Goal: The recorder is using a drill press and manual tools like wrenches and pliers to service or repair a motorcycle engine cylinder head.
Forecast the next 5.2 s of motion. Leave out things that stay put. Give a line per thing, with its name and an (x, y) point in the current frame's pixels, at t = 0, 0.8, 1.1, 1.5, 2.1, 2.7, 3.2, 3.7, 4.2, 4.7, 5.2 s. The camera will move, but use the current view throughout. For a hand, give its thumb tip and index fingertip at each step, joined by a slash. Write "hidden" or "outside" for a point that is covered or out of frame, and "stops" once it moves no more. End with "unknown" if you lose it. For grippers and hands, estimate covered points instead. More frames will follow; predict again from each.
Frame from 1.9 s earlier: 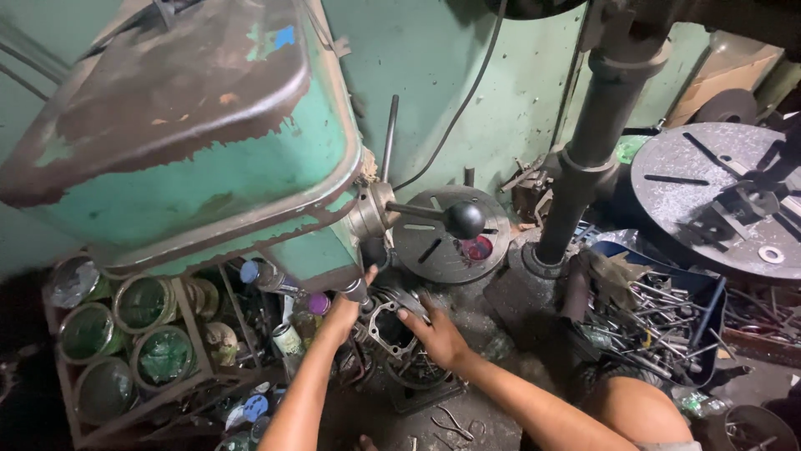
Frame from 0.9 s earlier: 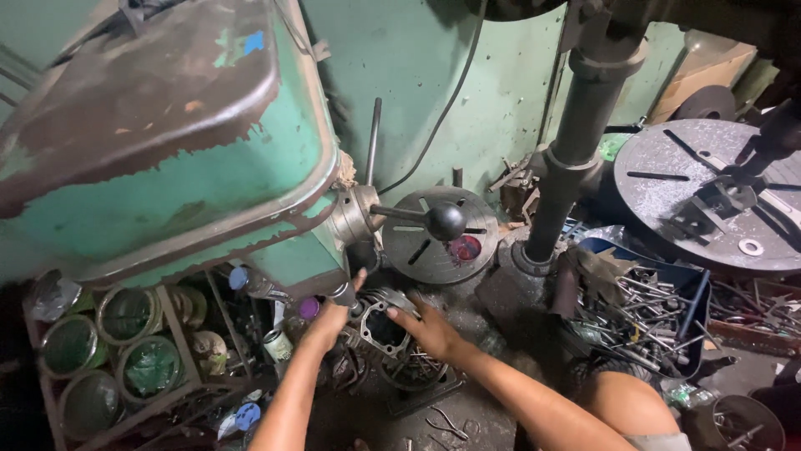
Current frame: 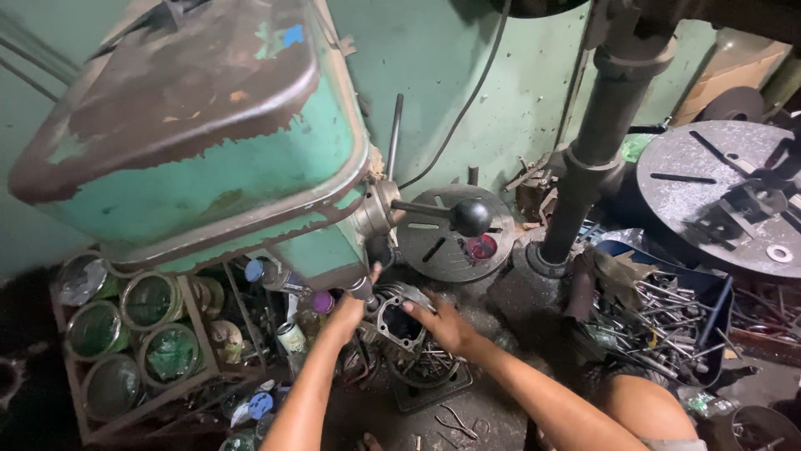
left hand: (377, 270)/(361, 262) (379, 268)/(360, 260) (378, 268)/(359, 259) (380, 269)/(363, 259) (381, 273)/(368, 265) (381, 270)/(371, 269) (379, 266)/(367, 273) (446, 340)/(442, 316) (502, 275)/(498, 259) stops
right hand: (408, 307)/(425, 289) (408, 311)/(422, 293) (408, 311)/(425, 292) (408, 312)/(426, 292) (405, 310)/(413, 295) (407, 313)/(427, 291) (408, 318)/(429, 300) (405, 330)/(423, 305) (413, 329)/(419, 318) stops

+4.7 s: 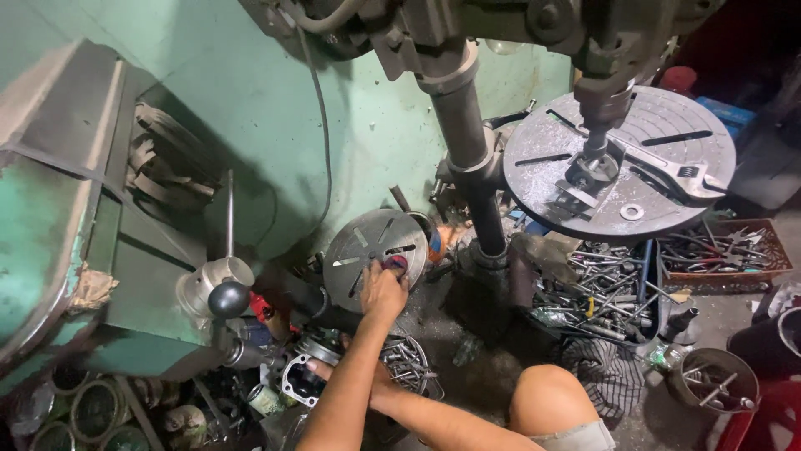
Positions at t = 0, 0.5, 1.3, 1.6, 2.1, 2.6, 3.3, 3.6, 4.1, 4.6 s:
finned metal cylinder head: (308, 373) (309, 374) (309, 365) (315, 365) (317, 364) (313, 368) (324, 361) stops
left hand: (408, 281)/(404, 270) (406, 280)/(404, 274) (261, 414)/(252, 410) (278, 378)/(296, 361) (278, 384)/(309, 371) (267, 387)/(290, 370) (286, 320)/(291, 311) (293, 313)/(301, 306) (296, 313)/(309, 309) (294, 311)/(297, 303)
right hand: (311, 369)/(342, 343) (311, 368)/(338, 349) (305, 355)/(324, 341) (308, 355)/(338, 331) (308, 356)/(338, 333) (306, 358)/(334, 337) (318, 353)/(332, 340) (322, 349)/(346, 327) (318, 350)/(334, 333) (318, 348)/(344, 325)

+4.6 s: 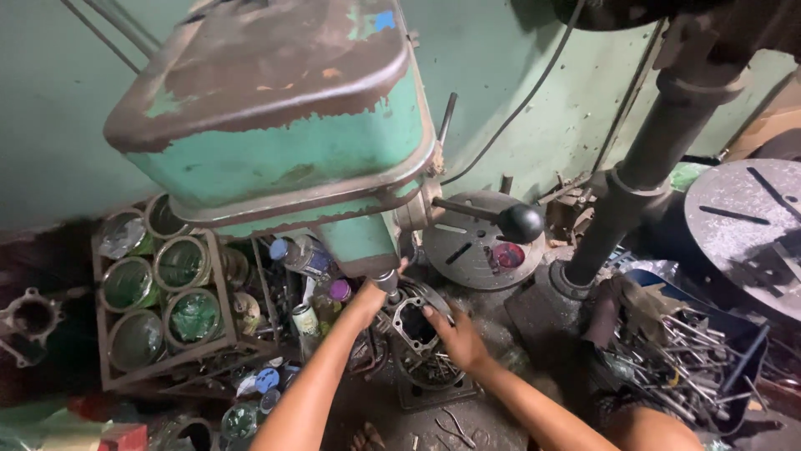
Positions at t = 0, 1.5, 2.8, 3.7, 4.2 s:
left hand: (404, 264)/(396, 257) (405, 265)/(393, 254) (405, 264)/(399, 257) (406, 265)/(400, 273) (400, 265)/(408, 282)

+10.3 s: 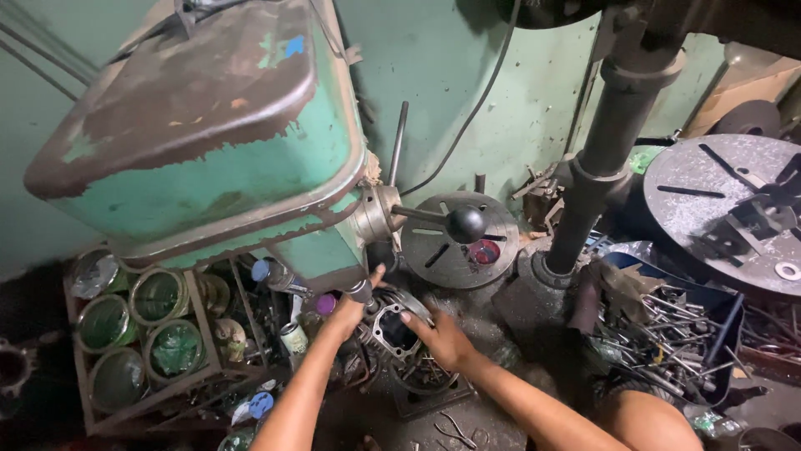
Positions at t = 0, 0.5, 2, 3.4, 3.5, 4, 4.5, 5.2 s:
left hand: (380, 270)/(381, 278) (379, 266)/(382, 283) (386, 275)/(383, 276) (387, 272)/(383, 279) (387, 274)/(377, 271) (387, 275)/(385, 280) (391, 277)/(392, 282) (392, 280)/(385, 276)

